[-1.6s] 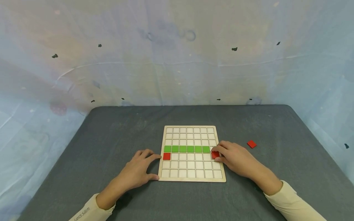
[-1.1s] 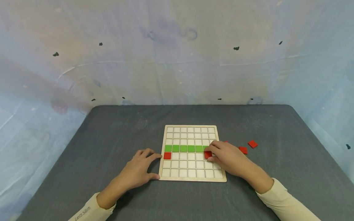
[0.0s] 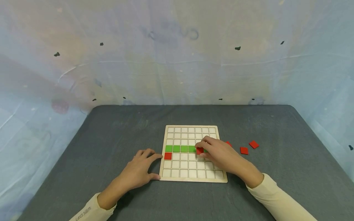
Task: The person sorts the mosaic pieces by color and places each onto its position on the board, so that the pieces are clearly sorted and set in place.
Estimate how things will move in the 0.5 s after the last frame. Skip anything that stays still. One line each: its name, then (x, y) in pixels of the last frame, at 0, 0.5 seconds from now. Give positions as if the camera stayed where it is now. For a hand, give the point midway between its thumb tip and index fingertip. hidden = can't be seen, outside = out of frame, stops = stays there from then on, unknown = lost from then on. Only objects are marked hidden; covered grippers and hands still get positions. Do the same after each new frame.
red square mosaic tile: (200, 150) (191, 150)
right hand: (196, 154) (186, 153)

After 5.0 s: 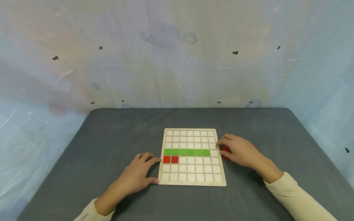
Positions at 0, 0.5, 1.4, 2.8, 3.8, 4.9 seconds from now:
right hand: (216, 151) (246, 147) (251, 149) (253, 149) (251, 151) (250, 149)

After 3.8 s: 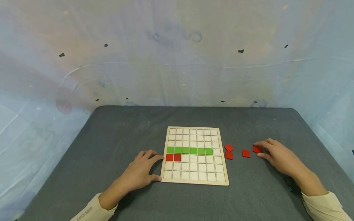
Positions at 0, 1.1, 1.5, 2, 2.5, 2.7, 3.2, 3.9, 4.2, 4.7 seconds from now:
red square mosaic tile: (257, 149) (256, 148) (255, 148) (249, 148) (247, 149) (246, 149) (244, 151) (242, 151) (239, 151) (237, 150)
right hand: (254, 151) (253, 149) (252, 149) (247, 149) (244, 150) (243, 151) (241, 152) (238, 153) (235, 152) (233, 152)

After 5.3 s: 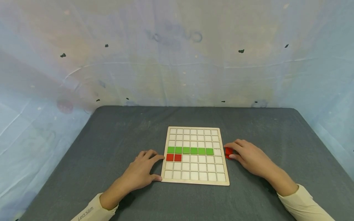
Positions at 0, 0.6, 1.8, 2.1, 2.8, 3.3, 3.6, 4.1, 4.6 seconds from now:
red square mosaic tile: (228, 151) (226, 152) (212, 154) (207, 155) (203, 155) (193, 150) (190, 157) (186, 157) (186, 158)
right hand: (225, 153) (222, 154) (208, 156) (203, 157) (199, 158) (189, 153) (186, 159) (182, 160) (183, 160)

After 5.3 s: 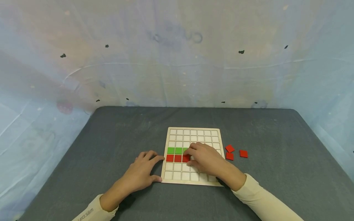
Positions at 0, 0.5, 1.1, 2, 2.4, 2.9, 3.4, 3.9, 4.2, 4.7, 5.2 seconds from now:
right hand: (183, 161) (184, 161) (184, 160) (227, 160) stops

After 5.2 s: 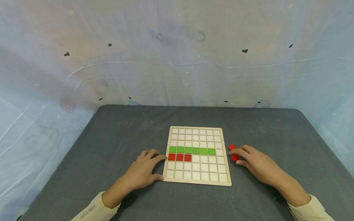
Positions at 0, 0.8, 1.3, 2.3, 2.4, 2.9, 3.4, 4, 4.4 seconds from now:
red square mosaic tile: (235, 158) (234, 158) (233, 159) (223, 156) (221, 156) (216, 157) (208, 156) (199, 151) (198, 148)
right hand: (231, 160) (230, 161) (230, 161) (219, 158) (218, 158) (212, 158) (204, 159) (197, 154) (196, 152)

